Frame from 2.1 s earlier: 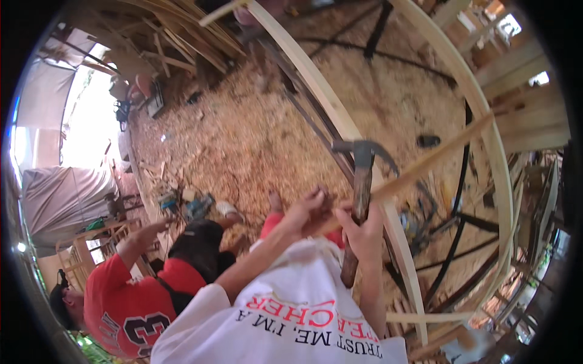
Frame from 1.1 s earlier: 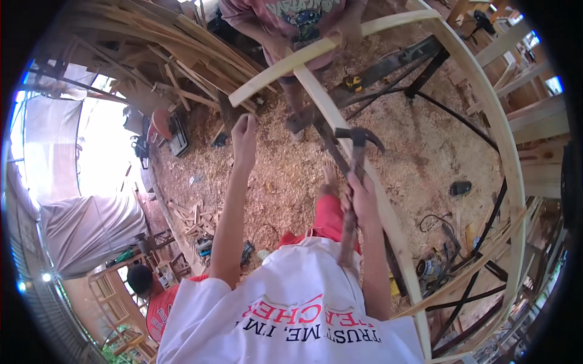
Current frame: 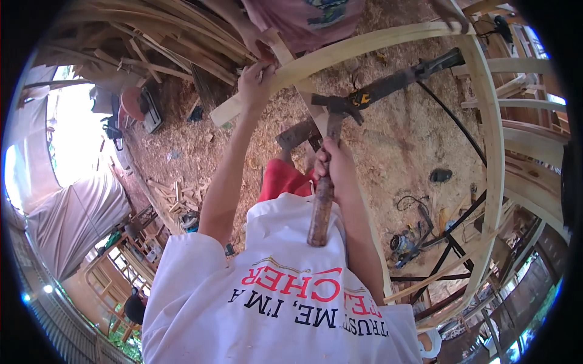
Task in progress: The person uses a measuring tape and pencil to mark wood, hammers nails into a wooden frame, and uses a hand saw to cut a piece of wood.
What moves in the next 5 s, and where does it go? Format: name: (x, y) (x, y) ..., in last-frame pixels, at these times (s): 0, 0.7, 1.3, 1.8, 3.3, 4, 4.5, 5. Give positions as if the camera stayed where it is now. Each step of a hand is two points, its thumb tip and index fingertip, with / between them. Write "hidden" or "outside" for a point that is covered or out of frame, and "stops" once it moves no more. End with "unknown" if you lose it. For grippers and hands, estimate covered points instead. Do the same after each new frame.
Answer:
claw hammer with wooden handle: (330, 155) (309, 170) (309, 171) (310, 173) (350, 148) (358, 149) (358, 154) (360, 158)
small metal nails: hidden (268, 64) (272, 69) (277, 64) (278, 64) (278, 65) (279, 67) (285, 70)
left hand: (269, 68)/(267, 65) (280, 58)/(278, 55) (285, 64)/(285, 60) (289, 62)/(289, 58) (290, 63)/(288, 61) (286, 62)/(284, 60) (290, 66)/(288, 60) (295, 69)/(294, 64)
right hand: (327, 137)/(327, 145) (305, 182)/(308, 154) (309, 182)/(314, 151) (306, 183)/(317, 150) (348, 138)/(344, 142) (356, 138)/(349, 140) (355, 147)/(349, 148) (358, 153)/(352, 156)

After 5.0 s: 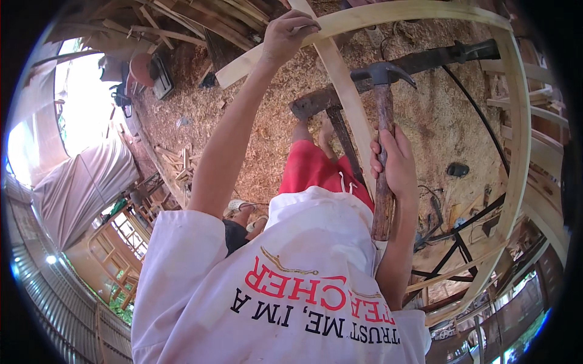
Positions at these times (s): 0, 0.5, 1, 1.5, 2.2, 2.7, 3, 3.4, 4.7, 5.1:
claw hammer with wooden handle: (385, 136) (391, 112) (391, 97) (357, 72) (352, 72) (377, 73) (354, 62) (346, 69) (375, 75) (346, 53)
left hand: (316, 29)/(315, 23) (321, 32)/(321, 25) (319, 31)/(322, 27) (322, 33)/(322, 27) (290, 8)/(285, 16) (281, 10)/(277, 18) (277, 7)/(277, 15) (272, 4)/(276, 14) (318, 31)/(314, 21) (319, 31)/(314, 20)
right hand: (383, 130)/(375, 132) (386, 108)/(385, 118) (384, 101)/(384, 102) (353, 84)/(363, 70) (349, 87)/(362, 86) (352, 87)/(365, 86) (326, 65)/(344, 63) (339, 78)/(351, 81) (368, 84)/(379, 93) (341, 61)/(357, 63)

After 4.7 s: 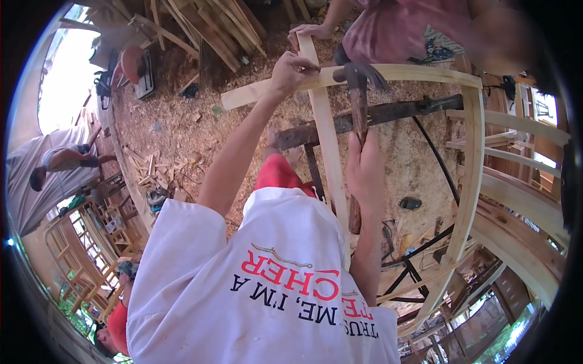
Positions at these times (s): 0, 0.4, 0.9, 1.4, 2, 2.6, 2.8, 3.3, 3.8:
claw hammer with wooden handle: (359, 127) (340, 105) (368, 94) (344, 105) (333, 111) (388, 155) (389, 165) (380, 140) (389, 95)
left hand: (315, 75)/(314, 66) (316, 76)/(315, 65) (300, 63)/(301, 49) (296, 54)/(292, 42) (287, 52)/(282, 40) (281, 86)/(278, 73) (279, 82)/(280, 72) (276, 78)/(279, 63) (299, 53)/(284, 45)
right hand: (353, 134)/(358, 140) (334, 111)/(346, 114) (348, 101)/(362, 107) (335, 107)/(347, 109) (327, 115)/(338, 116) (375, 160)/(378, 158) (375, 168)/(380, 167) (368, 156)/(376, 151) (369, 101)/(380, 105)

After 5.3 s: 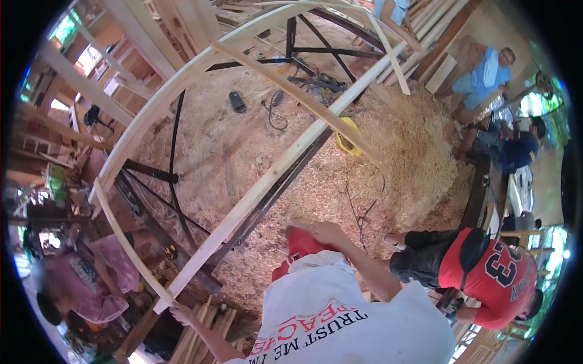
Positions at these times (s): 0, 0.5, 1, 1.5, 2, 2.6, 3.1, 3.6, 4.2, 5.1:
left hand: (172, 302)/(169, 308) (271, 198)/(263, 195) (345, 142)/(331, 142) (333, 143)/(311, 144) (337, 153)/(316, 163) (386, 71)/(374, 67) (389, 70)/(379, 66) (384, 73)/(376, 66) (373, 37)/(368, 40) (375, 36)/(376, 41)
right hand: (312, 237)/(310, 225) (363, 225)/(362, 224) (398, 233)/(396, 233) (395, 228)/(392, 229) (434, 156)/(431, 157) (480, 37)/(475, 34) (468, 17)/(467, 16) (394, 13)/(387, 13) (365, 22)/(363, 22) (348, 35)/(348, 38)

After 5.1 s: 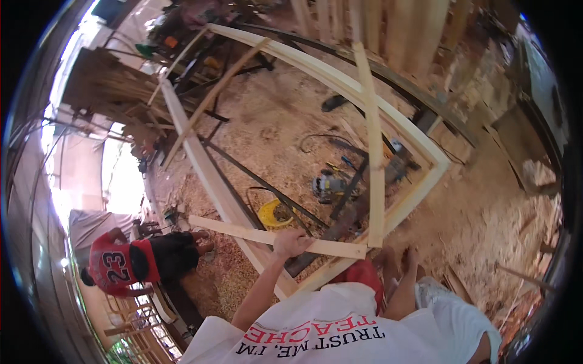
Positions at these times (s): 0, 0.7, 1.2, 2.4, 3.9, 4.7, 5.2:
hand saw: hidden hidden (397, 173) hidden (227, 272) (230, 283) (223, 279)
left hand: (313, 242)/(304, 241) (346, 154)/(326, 140) (347, 141)/(331, 124) (345, 181)/(328, 165) (228, 218)/(225, 214) (235, 211)/(231, 208) (234, 214)/(230, 211)
right hand: (412, 231)/(410, 232) (402, 226)/(404, 231) (412, 168)/(415, 164) (438, 198)/(445, 198) (244, 307)/(247, 290) (244, 318)/(249, 300) (238, 307)/(242, 290)

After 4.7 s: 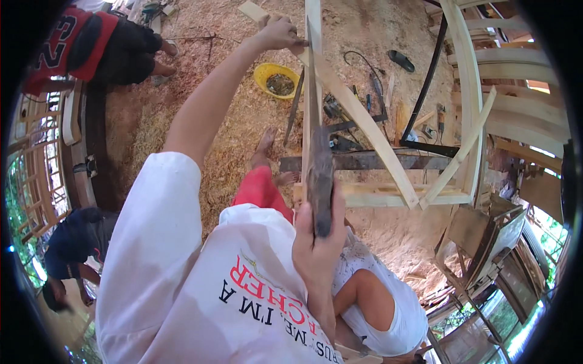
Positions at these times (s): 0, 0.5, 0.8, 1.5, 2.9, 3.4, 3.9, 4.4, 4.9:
hand saw: (316, 127) (315, 113) (314, 71) (305, 71) (311, 109) (317, 152) (323, 149) (312, 79) (305, 42)
left hand: (300, 40)/(292, 33) (300, 42)/(291, 34) (305, 41)/(294, 33) (298, 32)/(287, 28) (301, 32)/(296, 33) (284, 22)/(245, 13) (275, 15)/(245, 22) (278, 21)/(249, 28) (278, 17)/(252, 20)
right hand: (306, 206)/(327, 177) (310, 180)/(332, 153) (309, 118)/(329, 100) (306, 110)/(323, 94) (312, 175)/(333, 152) (315, 228)/(337, 203) (319, 229)/(339, 202) (316, 122)/(330, 106) (311, 67)/(317, 63)

